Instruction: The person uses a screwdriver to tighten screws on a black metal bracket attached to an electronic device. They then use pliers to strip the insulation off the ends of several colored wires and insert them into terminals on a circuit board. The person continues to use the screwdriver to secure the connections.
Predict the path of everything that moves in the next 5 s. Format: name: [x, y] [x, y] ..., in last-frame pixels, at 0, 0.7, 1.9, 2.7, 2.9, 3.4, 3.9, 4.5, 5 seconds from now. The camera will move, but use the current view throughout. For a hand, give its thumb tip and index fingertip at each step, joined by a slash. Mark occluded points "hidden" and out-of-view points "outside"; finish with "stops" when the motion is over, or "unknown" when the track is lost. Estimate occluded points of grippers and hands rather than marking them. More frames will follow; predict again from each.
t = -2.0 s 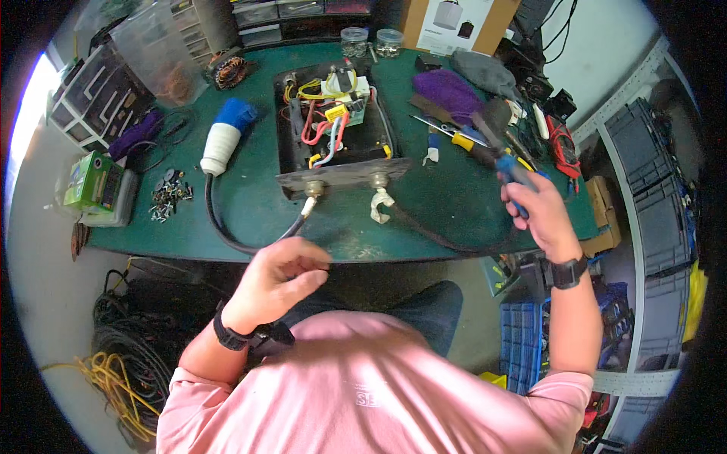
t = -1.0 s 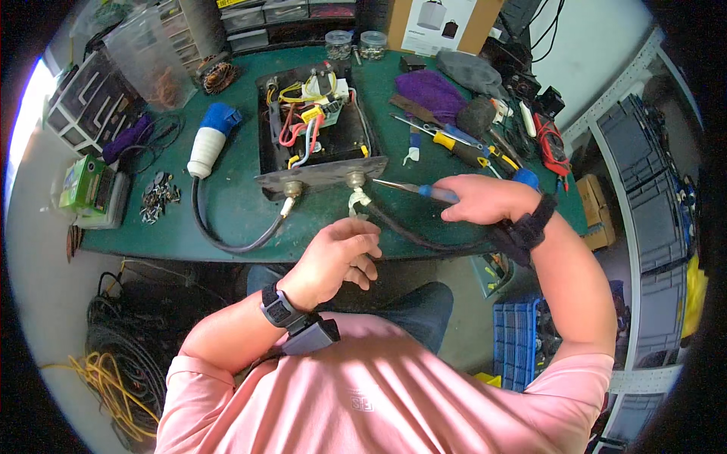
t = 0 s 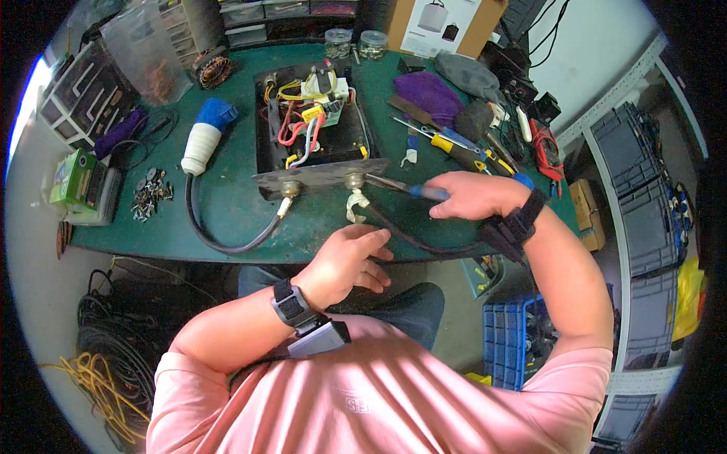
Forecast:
blue-handled needle-nose pliers: [416, 191] [397, 184] [397, 188] [398, 184] [395, 184] [402, 182] [399, 182] [398, 185] [386, 184]
black cable with blue connector: [443, 252] [448, 249] [456, 251] [461, 259] stops
left hand: [385, 230]/[385, 239] [383, 203]/[389, 228] [388, 203]/[392, 228] [385, 203]/[402, 214] [389, 208]/[401, 216] [387, 201]/[399, 215] [387, 201]/[404, 216] [388, 204]/[405, 223] [393, 206]/[409, 224]
right hand: [432, 215]/[437, 205] [413, 209]/[418, 195] [413, 205]/[424, 212] [412, 200]/[421, 210] [410, 201]/[420, 209] [419, 202]/[429, 204] [420, 204]/[423, 204] [426, 210]/[423, 210] [413, 212]/[429, 204]

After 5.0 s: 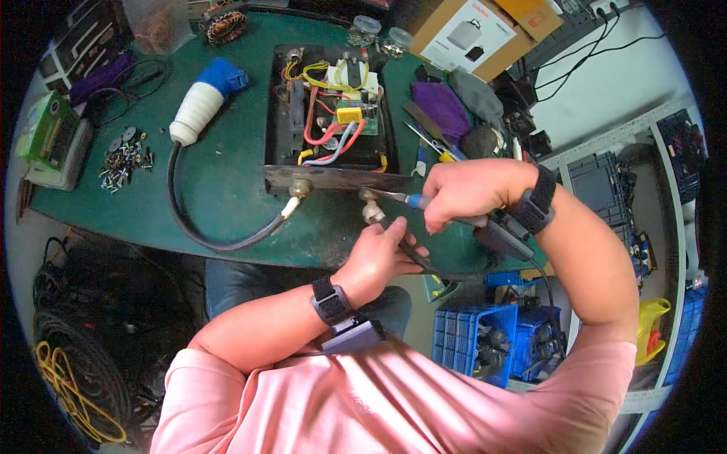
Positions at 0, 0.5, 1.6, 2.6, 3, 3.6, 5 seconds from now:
blue-handled needle-nose pliers: [416, 201] [416, 198] [460, 202] [470, 223] stops
black cable with blue connector: [457, 276] [466, 279] [444, 284] [444, 284] [444, 284] [444, 284] [486, 276]
left hand: [403, 218]/[414, 237] [405, 215]/[412, 234] [330, 261]/[331, 250] [256, 194]/[249, 185] [252, 204]/[249, 200] [255, 197]/[251, 192] [377, 179]/[363, 172]
right hand: [434, 232]/[445, 225] [428, 219]/[428, 215] [462, 219]/[470, 210] [388, 196]/[388, 194] [384, 211]/[388, 213] [391, 200]/[391, 202] [368, 223]/[375, 226]

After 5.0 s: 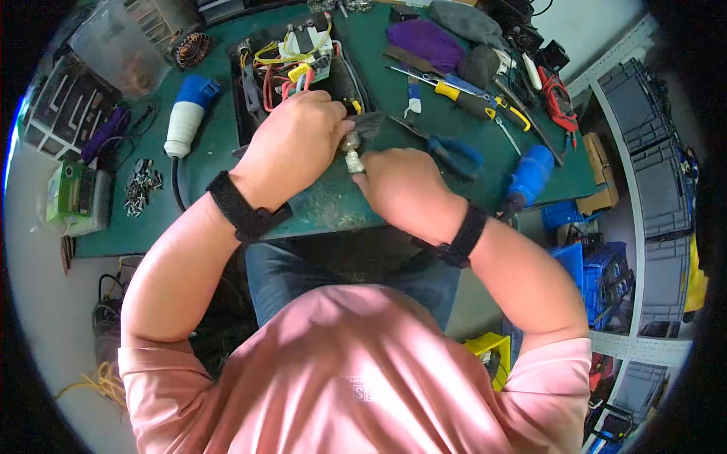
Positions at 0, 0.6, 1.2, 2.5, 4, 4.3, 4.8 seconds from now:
blue-handled needle-nose pliers: [440, 146] [440, 146] [420, 123] [431, 96] [396, 77] [386, 70] [374, 73]
open black metal electronic device with colored wires: [298, 91] [292, 90] [296, 87] [292, 85] [283, 85] stops
black cable with blue connector: [507, 209] [504, 210] [459, 226] stops
left hand: [347, 129]/[332, 127] [345, 136]/[327, 137] [344, 153]/[331, 153] [254, 185]/[243, 148] [320, 181]/[315, 132] [319, 184]/[315, 138] [325, 189]/[320, 143]
right hand: [361, 178]/[373, 180] [364, 184]/[377, 184] [416, 165]/[432, 153] [462, 126]/[463, 116] [448, 81]/[443, 85] [437, 69]/[441, 74] [428, 74]/[435, 75]

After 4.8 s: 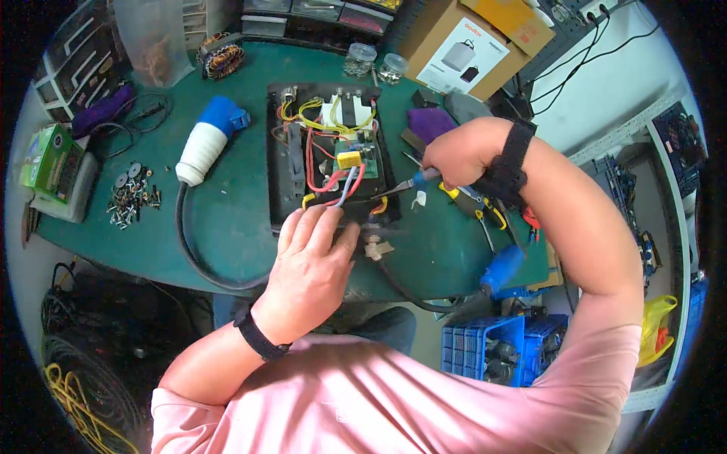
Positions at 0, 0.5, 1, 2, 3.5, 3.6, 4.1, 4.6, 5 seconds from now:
blue-handled needle-nose pliers: [418, 178] [404, 179] [414, 183] [417, 191] [424, 192] [424, 193] [427, 198] [423, 205] [414, 212]
open black metal electronic device with colored wires: [332, 157] [322, 156] [321, 156] [318, 156] [315, 156] [316, 156] [315, 151] [322, 153] [324, 154]
left hand: [344, 265]/[354, 226] [342, 265]/[354, 229] [339, 262]/[351, 229] [346, 267]/[352, 231] [345, 263]/[354, 227] [347, 261]/[355, 226] [343, 254]/[346, 230] [341, 235]/[347, 229] [337, 235]/[341, 237]
right hand: [448, 180]/[451, 179] [429, 191]/[434, 172] [442, 198]/[432, 184] [441, 200]/[442, 190] [442, 201]/[442, 193] [441, 202]/[439, 195] [432, 216]/[445, 204] [434, 212]/[450, 211] [426, 220]/[439, 216]

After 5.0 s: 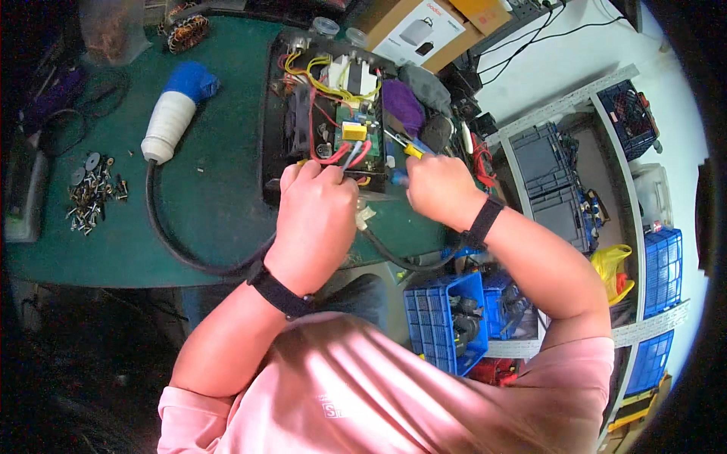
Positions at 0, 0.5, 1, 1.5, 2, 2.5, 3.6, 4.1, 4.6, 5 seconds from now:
blue-handled needle-nose pliers: [399, 177] [403, 168] [408, 174] [407, 192] [401, 189] [401, 179] [399, 185] [402, 174] stops
open black metal electronic device with colored wires: [327, 120] [327, 122] [327, 124] [338, 126] [343, 127] [341, 126] stops
right hand: [412, 184]/[423, 180] [410, 192]/[423, 185] [415, 191]/[424, 179] [416, 194]/[422, 191] [419, 193]/[423, 192] [423, 205]/[418, 196] [417, 194]/[419, 183] [419, 191]/[412, 176] [418, 185]/[416, 174] [420, 189]/[415, 181]

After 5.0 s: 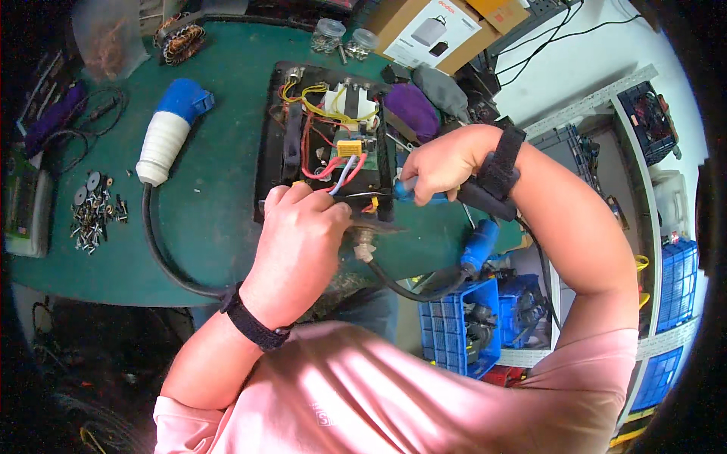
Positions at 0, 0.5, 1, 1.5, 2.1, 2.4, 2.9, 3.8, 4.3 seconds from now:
blue-handled needle-nose pliers: [402, 190] [401, 193] [405, 196] [399, 186] [410, 187] [409, 192] [411, 192] [410, 201] [400, 204]
open black metal electronic device with colored wires: [326, 142] [326, 144] [324, 144] [322, 142] [315, 143] [318, 140] [315, 139] [316, 138] [350, 158]
right hand: [421, 206]/[418, 195] [427, 215]/[424, 206] [426, 220]/[428, 208] [410, 203]/[422, 194] [434, 203]/[429, 190] [419, 212]/[423, 198] [428, 211]/[430, 201] [421, 213]/[429, 209] [410, 225]/[427, 219]

